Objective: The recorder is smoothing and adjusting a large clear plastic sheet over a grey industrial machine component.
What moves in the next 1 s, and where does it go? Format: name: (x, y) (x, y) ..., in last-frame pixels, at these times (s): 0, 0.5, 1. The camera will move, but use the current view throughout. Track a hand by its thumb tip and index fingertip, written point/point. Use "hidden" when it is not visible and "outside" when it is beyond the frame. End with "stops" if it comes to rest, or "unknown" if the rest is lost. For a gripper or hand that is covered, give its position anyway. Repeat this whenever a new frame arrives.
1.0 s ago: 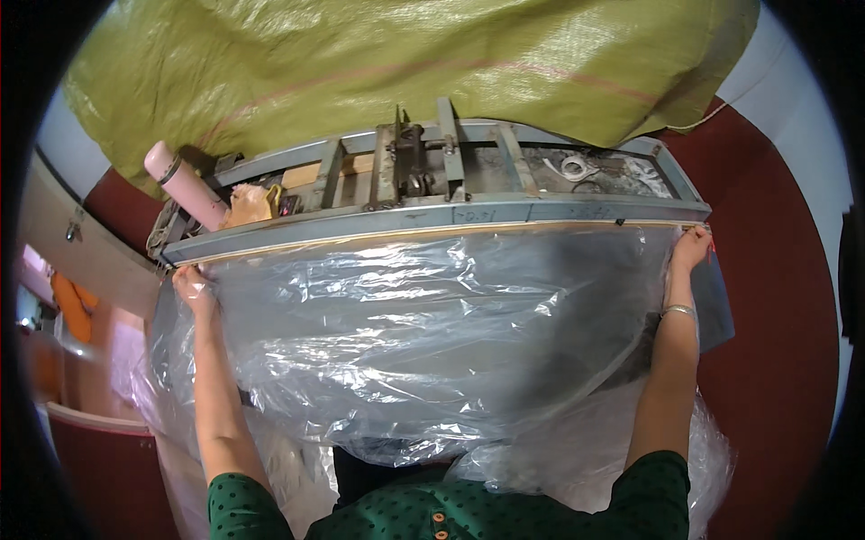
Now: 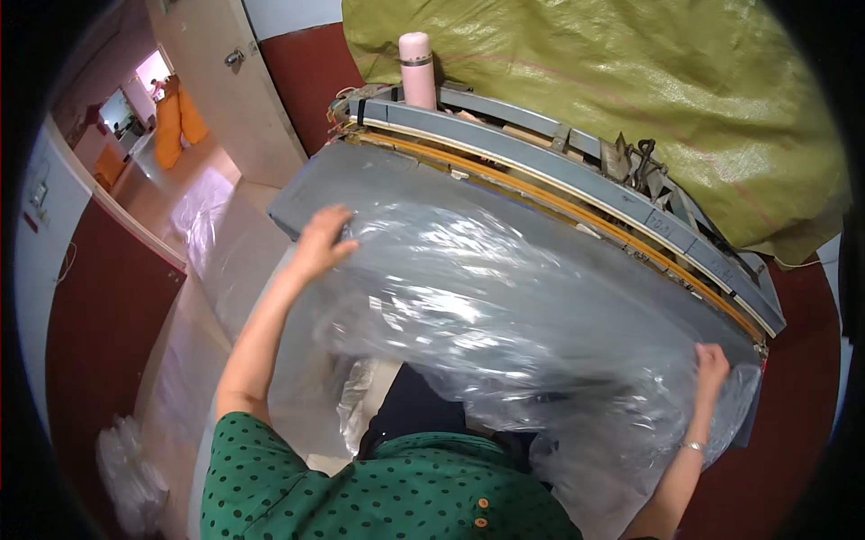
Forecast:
large clear plastic sheet: (507, 337) (528, 358) (537, 351)
left hand: (353, 246)/(348, 215) (417, 243)/(419, 227) (440, 207)/(434, 206)
right hand: (701, 346)/(701, 353) (732, 397)/(731, 406) (732, 397)/(732, 406)

